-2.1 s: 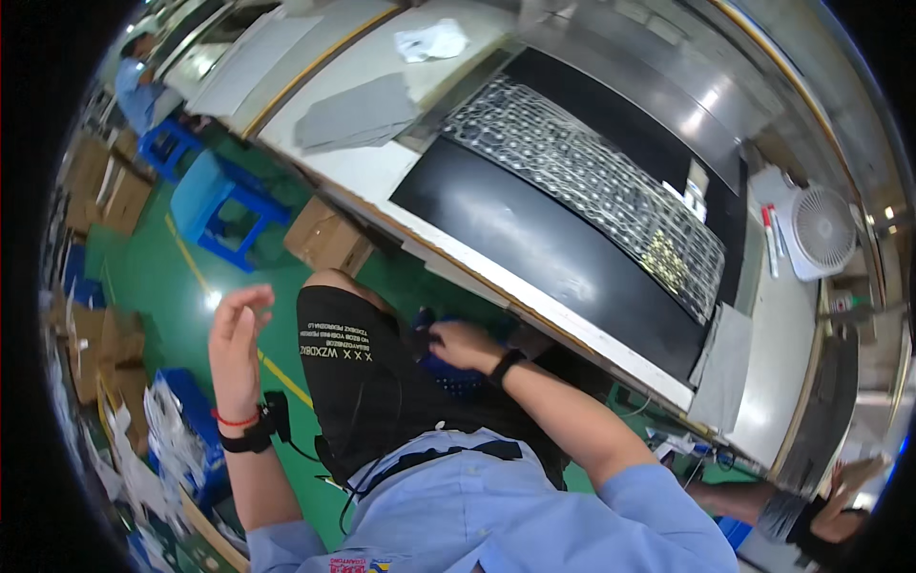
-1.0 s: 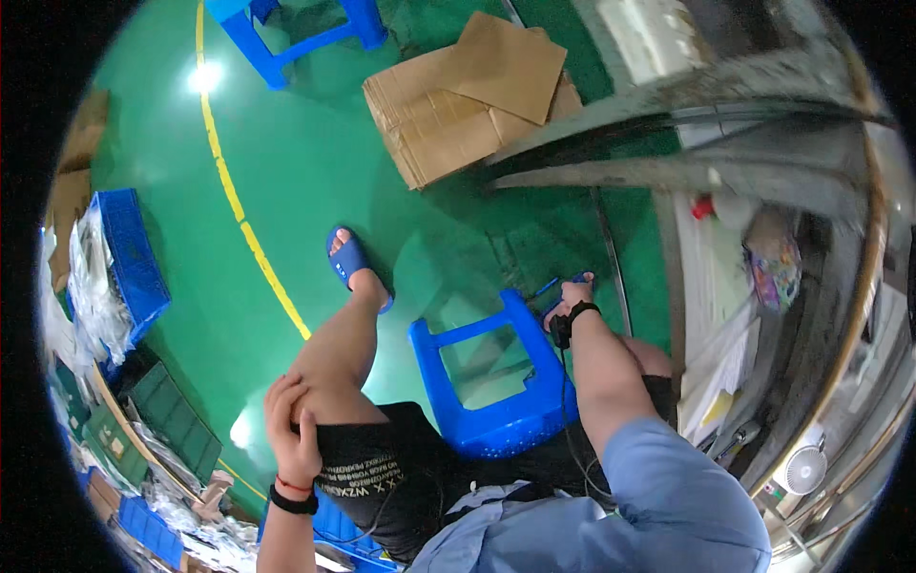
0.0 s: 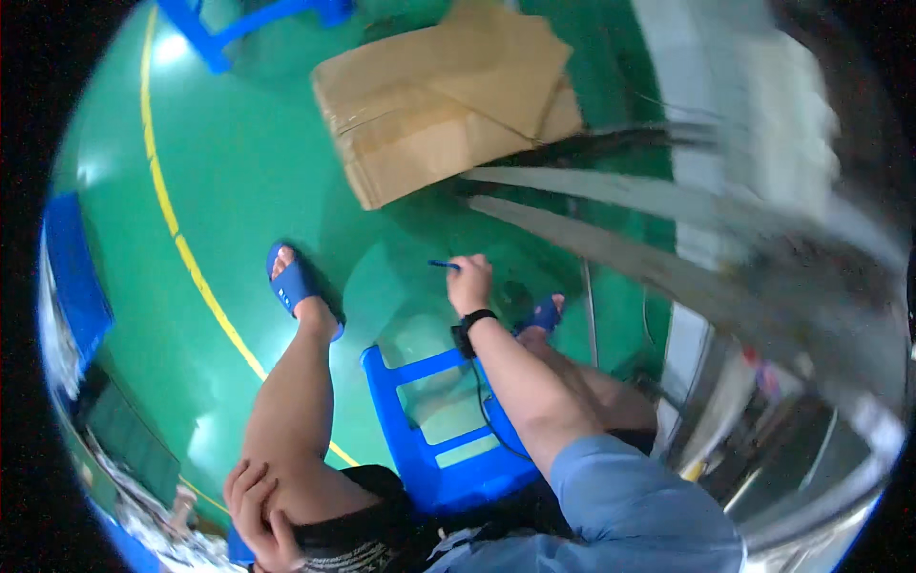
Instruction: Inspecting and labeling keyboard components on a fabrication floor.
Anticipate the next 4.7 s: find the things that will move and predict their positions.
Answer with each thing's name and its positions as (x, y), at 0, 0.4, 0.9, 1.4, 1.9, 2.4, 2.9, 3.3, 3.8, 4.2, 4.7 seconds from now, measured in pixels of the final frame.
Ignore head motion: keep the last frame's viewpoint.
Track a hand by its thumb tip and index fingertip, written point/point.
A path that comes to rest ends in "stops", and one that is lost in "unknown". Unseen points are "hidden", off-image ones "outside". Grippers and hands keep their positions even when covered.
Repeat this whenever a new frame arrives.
blue pen-like tool: (447, 265) (467, 449) (676, 459) (684, 472) (684, 472) hidden hidden hidden hidden hidden hidden
left hand: (280, 509)/(270, 483) (292, 477)/(289, 459) (359, 439)/(350, 421) (344, 456)/(342, 443) (328, 418)/(327, 406) unknown
right hand: (455, 269)/(455, 263) (458, 451)/(475, 419) (684, 466)/(694, 448) (639, 504)/(669, 483) (401, 566)/(389, 530) unknown

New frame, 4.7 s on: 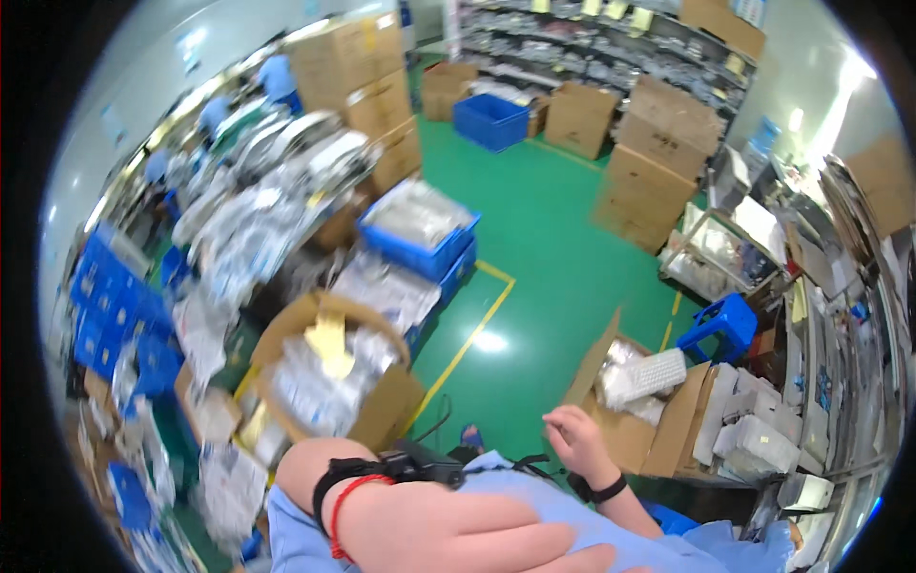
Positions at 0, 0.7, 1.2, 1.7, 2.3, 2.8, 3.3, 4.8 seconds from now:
left hand: outside (536, 136)/(538, 140) (523, 76)/(524, 80) (484, 52)/(486, 54) (427, 38)/(429, 39) (412, 9)/(417, 11) (387, 11)/(389, 10) (370, 30)/(370, 30)
right hand: (553, 427)/(549, 418) (582, 141)/(581, 141) (540, 85)/(538, 84) (494, 50)/(493, 50) (436, 37)/(435, 37) (412, 36)/(410, 36) (387, 38)/(387, 39) (404, 33)/(405, 35)

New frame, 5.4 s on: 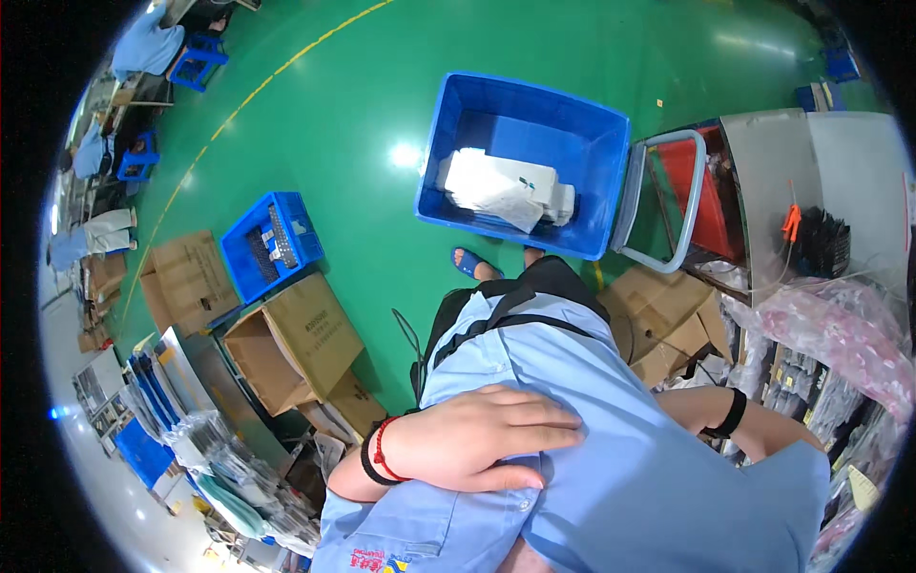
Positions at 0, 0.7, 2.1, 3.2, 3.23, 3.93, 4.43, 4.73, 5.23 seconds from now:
left hand: (539, 486)/(575, 436) (564, 469)/(600, 412) (696, 382)/(699, 331) (530, 521)/(543, 486) (530, 521)/(543, 486) (635, 377)/(644, 332) (630, 291)/(614, 255) (584, 380)/(540, 343) (517, 551)/(510, 543)
right hand: (655, 447)/(653, 437) (648, 454)/(643, 444) (708, 411)/(698, 404) (529, 338)/(527, 329) (529, 341)/(526, 332) (561, 231)/(554, 222) (533, 177)/(517, 178) (449, 449)/(437, 457) outside

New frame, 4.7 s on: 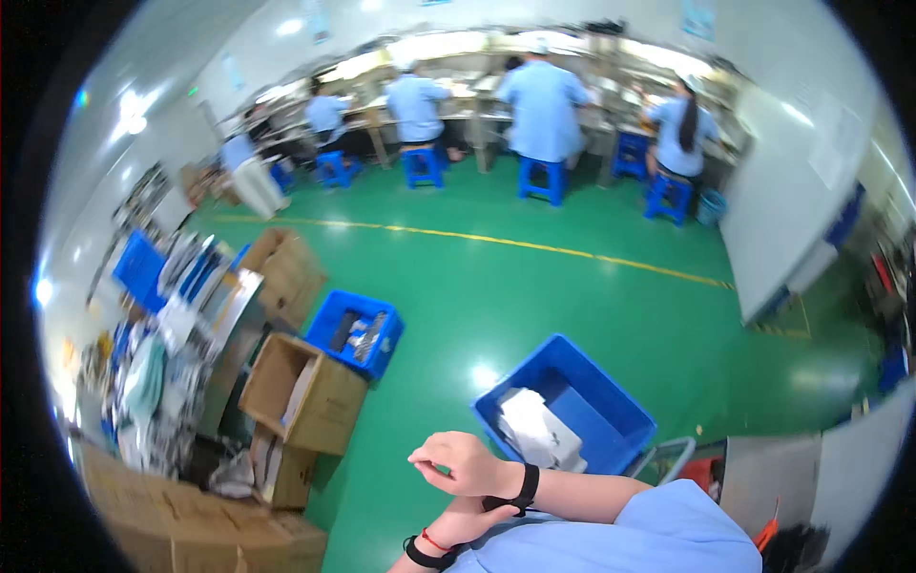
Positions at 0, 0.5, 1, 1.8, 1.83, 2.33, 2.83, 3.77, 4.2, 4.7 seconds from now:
left hand: (515, 513)/(504, 478) outside unknown
right hand: (422, 467)/(416, 461) outside outside unknown

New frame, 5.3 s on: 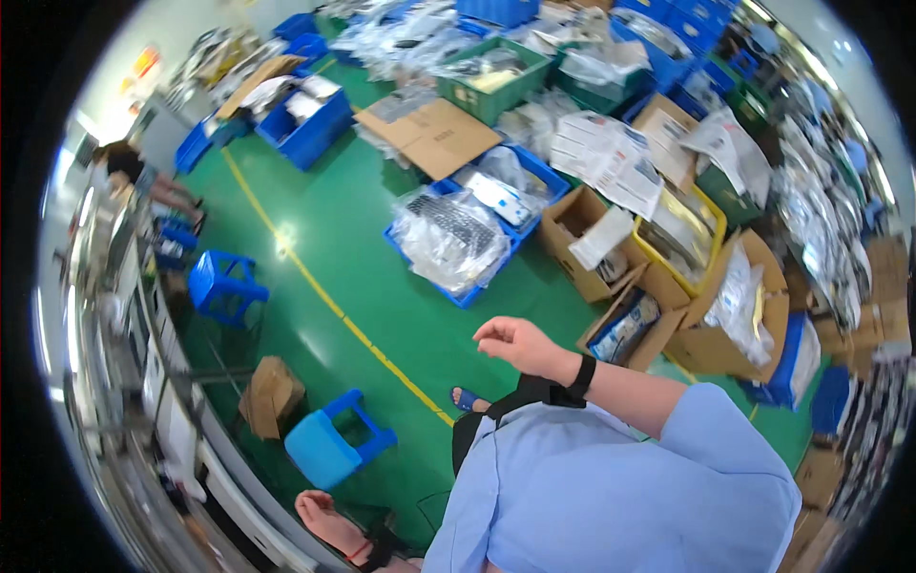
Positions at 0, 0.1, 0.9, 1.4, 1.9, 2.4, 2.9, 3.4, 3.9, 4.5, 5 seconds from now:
large translucent plastic bag: (601, 64) (601, 64) (601, 64) (601, 64) (601, 64) (585, 70) (582, 81) (587, 79) (588, 73) (556, 38) (544, 72)
left hand: (307, 500)/(313, 495) (276, 449)/(284, 445) (413, 181)/(419, 184) (428, 142)/(421, 149) (456, 123)/(454, 129) (460, 95)/(460, 100) (463, 92)/(465, 97) (465, 90)/(464, 96) (466, 84)/(462, 91) (525, 81)/(520, 50) (503, 99)/(505, 94)
right hand: (482, 346)/(478, 342) (503, 321)/(497, 316) (602, 105)/(598, 106) (594, 88)/(595, 90) (597, 86)/(597, 94) (590, 84)/(588, 86) (580, 106)/(579, 107) (588, 102)/(588, 103) (586, 96)/(591, 92) (563, 86)/(545, 77) (578, 63)/(563, 54)

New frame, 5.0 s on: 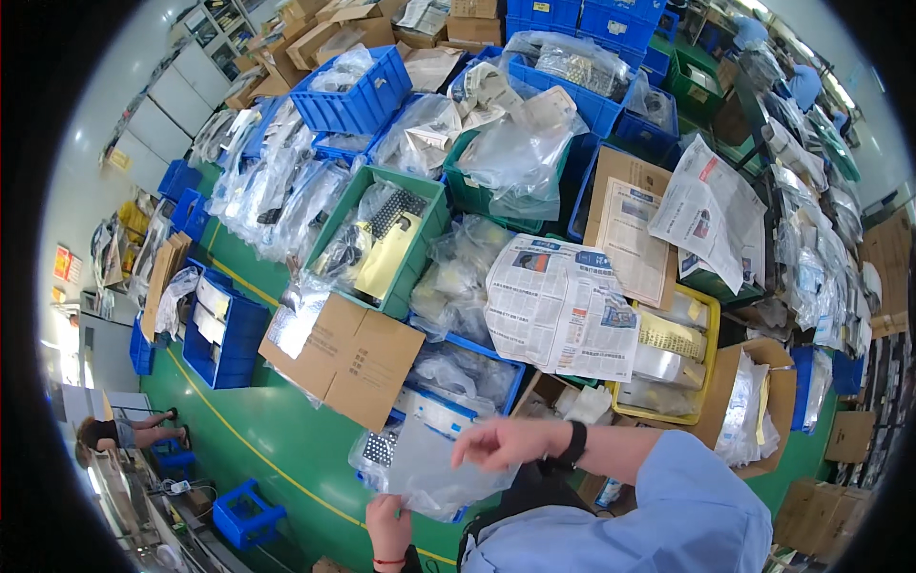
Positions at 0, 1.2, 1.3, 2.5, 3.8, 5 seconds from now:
large translucent plastic bag: (437, 467) (403, 450) (401, 440) (313, 538) hidden hidden
clear crumpled plastic bag: (524, 202) (524, 202) (505, 197) (335, 503) outside hidden
left hand: (404, 511)/(403, 505) (380, 496)/(380, 497) (381, 489)/(380, 491) (337, 564)/(332, 561) outside outside
right hand: (484, 468)/(452, 458) (542, 202)/(564, 204) (549, 202)/(558, 201) (413, 466)/(398, 468) outside outside

